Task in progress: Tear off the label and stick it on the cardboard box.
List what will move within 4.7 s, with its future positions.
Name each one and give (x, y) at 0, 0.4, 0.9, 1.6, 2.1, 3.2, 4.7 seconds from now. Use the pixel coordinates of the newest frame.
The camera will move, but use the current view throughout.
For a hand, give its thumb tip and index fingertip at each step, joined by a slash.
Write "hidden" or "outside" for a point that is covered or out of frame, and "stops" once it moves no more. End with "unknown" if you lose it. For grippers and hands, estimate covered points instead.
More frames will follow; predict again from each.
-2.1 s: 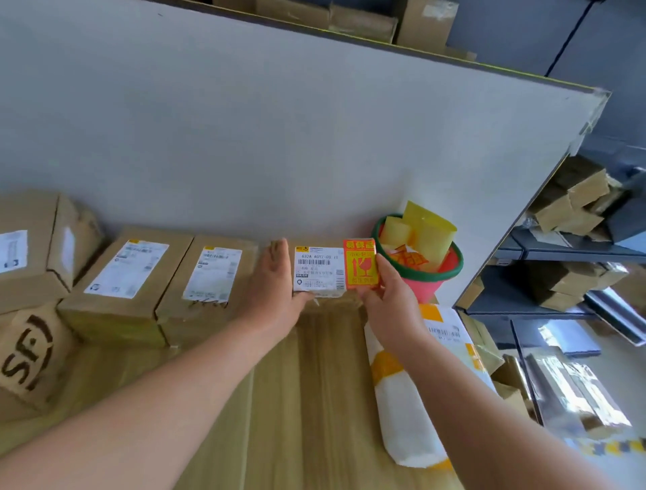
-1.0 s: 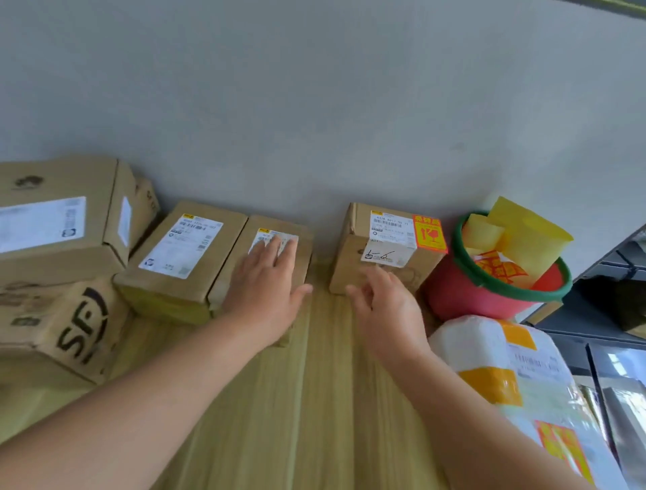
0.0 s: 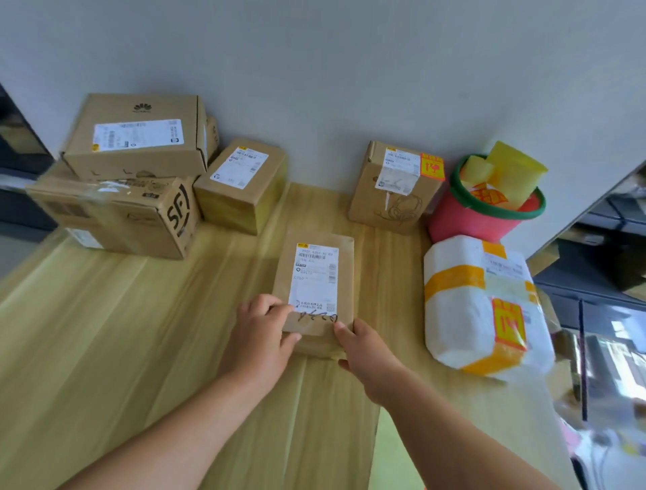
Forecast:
cardboard box with handwriting below its label: (315, 290) (307, 391) stops
yellow sticker backing sheet: (394, 455) (394, 455) (394, 455) outside (412, 485) outside (445, 469)
red and yellow fragile sticker: hidden (457, 447) (457, 447) (460, 454) (508, 454) outside (600, 469)
red and yellow fragile sticker: hidden outside outside (453, 483) hidden hidden (462, 432)
red and yellow fragile sticker: hidden hidden outside outside hidden hidden (494, 480)
left hand: (298, 333)/(292, 303) (283, 465)/(276, 419) outside/(436, 489) outside/(443, 439) (481, 476)/(486, 474) (510, 488)/outside (489, 414)/(485, 427)
right hand: (337, 321)/(331, 330) (339, 440)/(333, 437) outside/(493, 468) (475, 484)/(469, 441) (504, 484)/(507, 463) (526, 488)/(516, 482) (644, 471)/(642, 484)

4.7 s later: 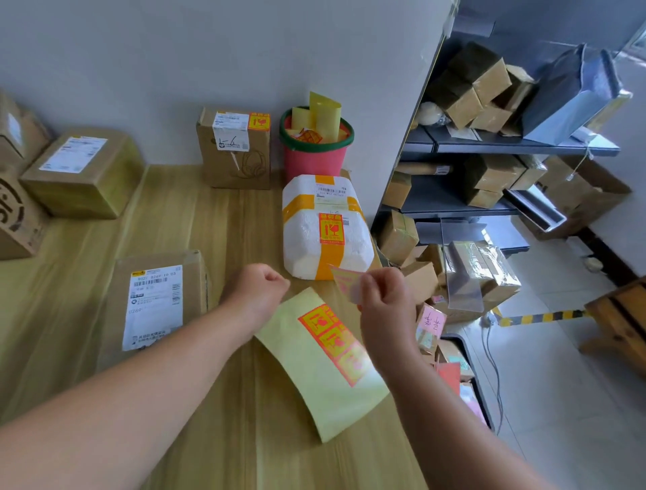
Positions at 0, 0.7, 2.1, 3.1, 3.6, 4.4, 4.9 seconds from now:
cardboard box with handwriting below its label: (154, 308) (154, 308) (154, 308) (154, 308) (154, 308) (194, 233) (248, 196)
yellow sticker backing sheet: (323, 359) (354, 339) stops
red and yellow fragile sticker: (349, 285) (203, 284) (120, 345) (120, 352) (133, 343) (166, 260) (230, 204)
red and yellow fragile sticker: (319, 321) (337, 313) stops
red and yellow fragile sticker: (336, 341) (352, 331) stops
left hand: (285, 278)/(284, 288) (189, 280)/(181, 291) (96, 354)/(91, 345) (99, 348)/(104, 340) (114, 366)/(115, 336) (175, 297)/(162, 251) (230, 214)/(215, 189)
right hand: (367, 274)/(361, 280) (227, 280)/(225, 287) (140, 333)/(134, 343) (121, 334)/(125, 331) (125, 354)/(153, 329) (176, 297)/(233, 241) (259, 223)/(272, 195)

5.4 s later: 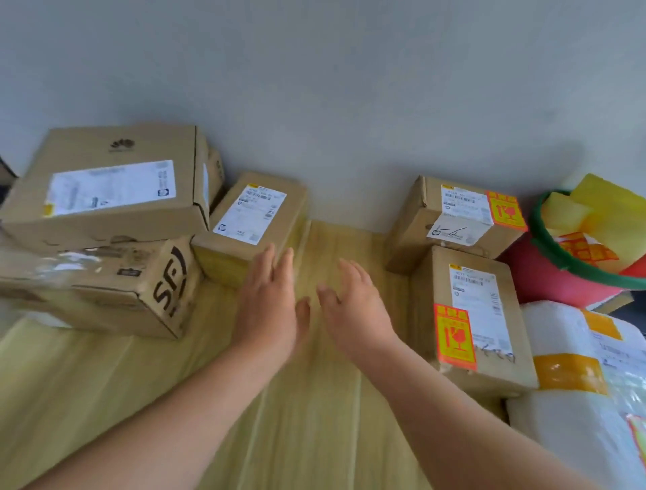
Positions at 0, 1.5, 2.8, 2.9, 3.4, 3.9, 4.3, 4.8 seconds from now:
cardboard box with yellow-taped sides: (252, 224) outside outside stops
left hand: (305, 293)/(285, 241) outside outside outside unknown
right hand: (321, 283)/(339, 255) outside outside outside outside unknown

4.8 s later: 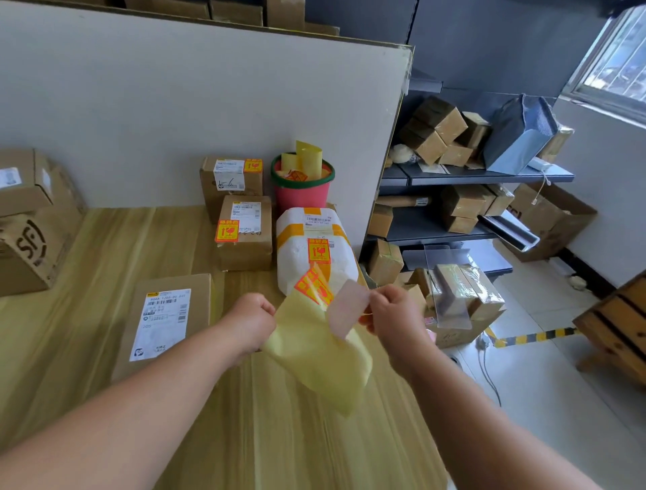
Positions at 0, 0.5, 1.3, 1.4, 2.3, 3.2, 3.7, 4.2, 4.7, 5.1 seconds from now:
yellow sticker backing sheet: (318, 343) (282, 375) stops
red and yellow fragile sticker: (346, 308) (296, 311) (142, 309) (139, 313) (125, 352) (130, 355) (136, 356) (131, 355) (137, 354) (138, 353)
red and yellow fragile sticker: (309, 291) (282, 377) stops
left hand: (266, 324)/(277, 320) (269, 307)/(265, 310) (143, 306)/(135, 307) (135, 309)/(128, 309) (117, 345)/(114, 349) (121, 349)/(101, 352) (122, 372)/(128, 349) (126, 372)/(128, 344) (119, 392)/(124, 364) (126, 366)/(129, 364)
right hand: (377, 300)/(364, 305) (317, 299)/(304, 301) (174, 300)/(175, 302) (165, 308)/(168, 311) (154, 342)/(144, 349) (149, 340)/(162, 330) (135, 359)/(160, 342) (119, 369)/(138, 328) (134, 395)/(150, 360) (145, 387)/(148, 366)

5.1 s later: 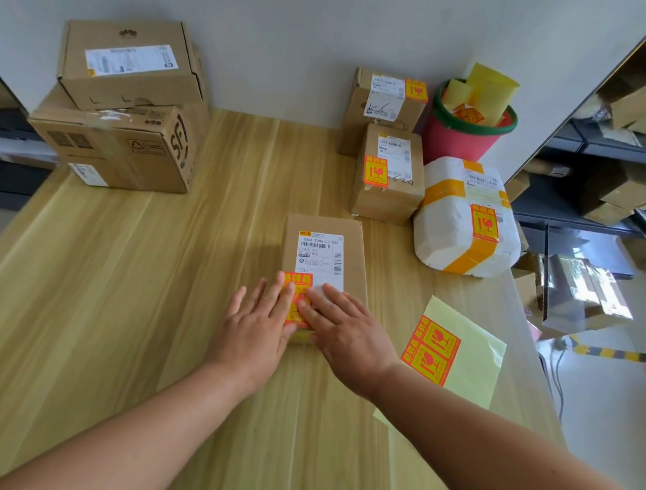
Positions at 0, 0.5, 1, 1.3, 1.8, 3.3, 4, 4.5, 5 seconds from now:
cardboard box with yellow-taped sides: (324, 273) (306, 242) (305, 147) (311, 132) stops
flat Huawei cardboard box: (129, 63) (129, 63) (129, 63) (129, 63) (129, 63) (293, 264) (309, 288) (317, 289) (317, 289)
yellow sticker backing sheet: (449, 364) (449, 364) (449, 364) (449, 364) (449, 364) (449, 364) (449, 364) (449, 364) (467, 396)
red and yellow fragile sticker: (298, 297) (279, 260) (283, 154) (292, 136) (292, 123) stops
left hand: (297, 313)/(281, 301) (286, 284)/(265, 241) (288, 168)/(267, 139) (293, 146)/(276, 122) (275, 112)/(254, 73) (242, 280)/(219, 261) (299, 333)/(263, 294) (411, 355)/(409, 302) (438, 403)/(419, 346)
right hand: (309, 338)/(303, 310) (313, 288)/(352, 233) (309, 174)/(341, 132) (314, 156)/(337, 121) (286, 110)/(298, 89) (343, 298)/(350, 282) (357, 306)/(363, 295) (449, 340)/(462, 321) (473, 372)/(473, 361)

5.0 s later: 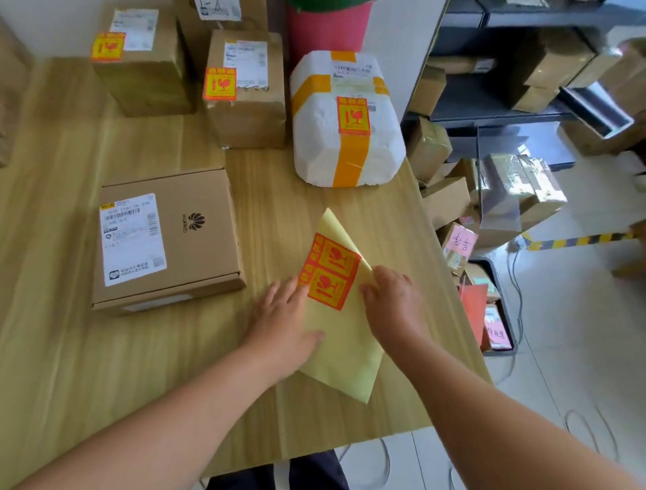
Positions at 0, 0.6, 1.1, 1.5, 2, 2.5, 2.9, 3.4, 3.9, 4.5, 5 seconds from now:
yellow sticker backing sheet: (341, 308) (353, 283) (362, 311) (360, 315) (356, 265) (318, 318) stops
red and yellow fragile sticker: (325, 285) (334, 247) (366, 234) (393, 222) (432, 205) (329, 208) (208, 215) (120, 242) (104, 267) (118, 270) (122, 268)
left hand: (325, 324)/(303, 271) (308, 264)/(307, 260) (328, 233)/(342, 229) (337, 233)/(353, 226) (284, 266)/(298, 260) (340, 225)/(328, 231) (205, 232)/(200, 238) (82, 237)/(79, 244) (74, 264)/(68, 265) (94, 263)/(77, 254) (96, 262)/(81, 254)
right hand: (365, 283)/(367, 273) (389, 246)/(407, 209) (323, 222)/(322, 213) (358, 213)/(343, 217) (473, 186)/(453, 191) (353, 206)/(340, 211) (217, 225)/(205, 223) (137, 230)/(133, 238) (122, 262)/(111, 267) (132, 257)/(129, 265) (135, 256)/(133, 264)

